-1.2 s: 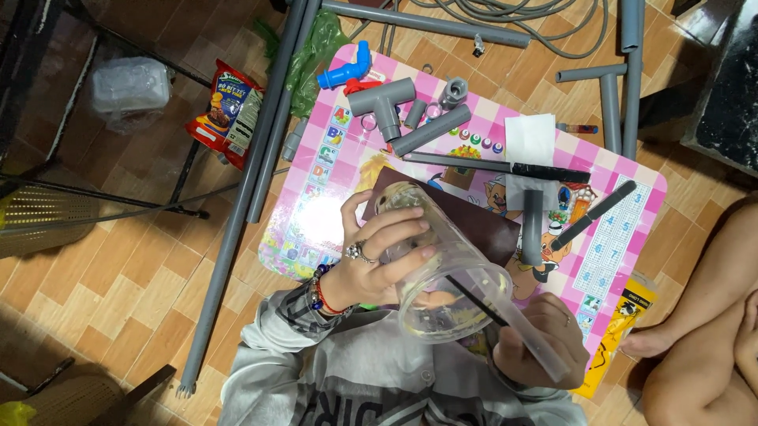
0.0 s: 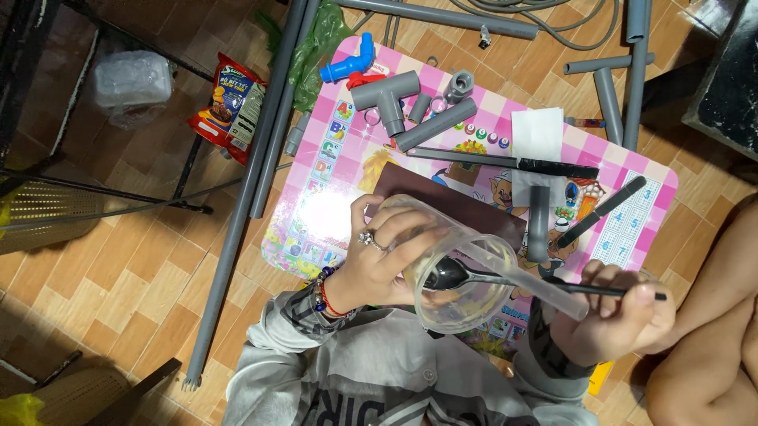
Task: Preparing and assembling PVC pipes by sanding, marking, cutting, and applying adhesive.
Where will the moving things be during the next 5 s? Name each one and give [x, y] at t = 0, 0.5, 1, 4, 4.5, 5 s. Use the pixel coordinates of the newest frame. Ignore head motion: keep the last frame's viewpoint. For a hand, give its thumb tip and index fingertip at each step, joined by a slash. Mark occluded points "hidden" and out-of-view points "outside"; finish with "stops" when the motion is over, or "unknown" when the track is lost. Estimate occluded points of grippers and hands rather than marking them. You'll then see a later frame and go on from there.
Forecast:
left hand: [458, 287]/[443, 231] [454, 294]/[447, 237] [465, 335]/[459, 273] [467, 339]/[451, 301] [464, 316]/[448, 283] [461, 320]/[436, 282]
right hand: [648, 291]/[626, 314] [700, 283]/[675, 300] outside/[753, 361] unknown

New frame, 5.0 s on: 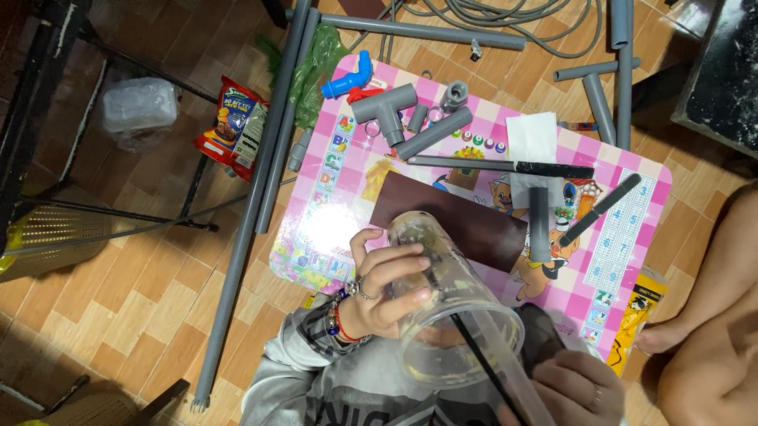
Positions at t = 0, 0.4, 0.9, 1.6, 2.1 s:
left hand: [457, 327]/[430, 290] [450, 326]/[424, 285] [455, 310]/[437, 281] [453, 298]/[442, 276] [468, 314]/[438, 280]
right hand: [496, 402]/[516, 384] [562, 406]/[553, 401] [531, 406]/[541, 402] [539, 348]/[544, 347] [584, 352]/[591, 359]

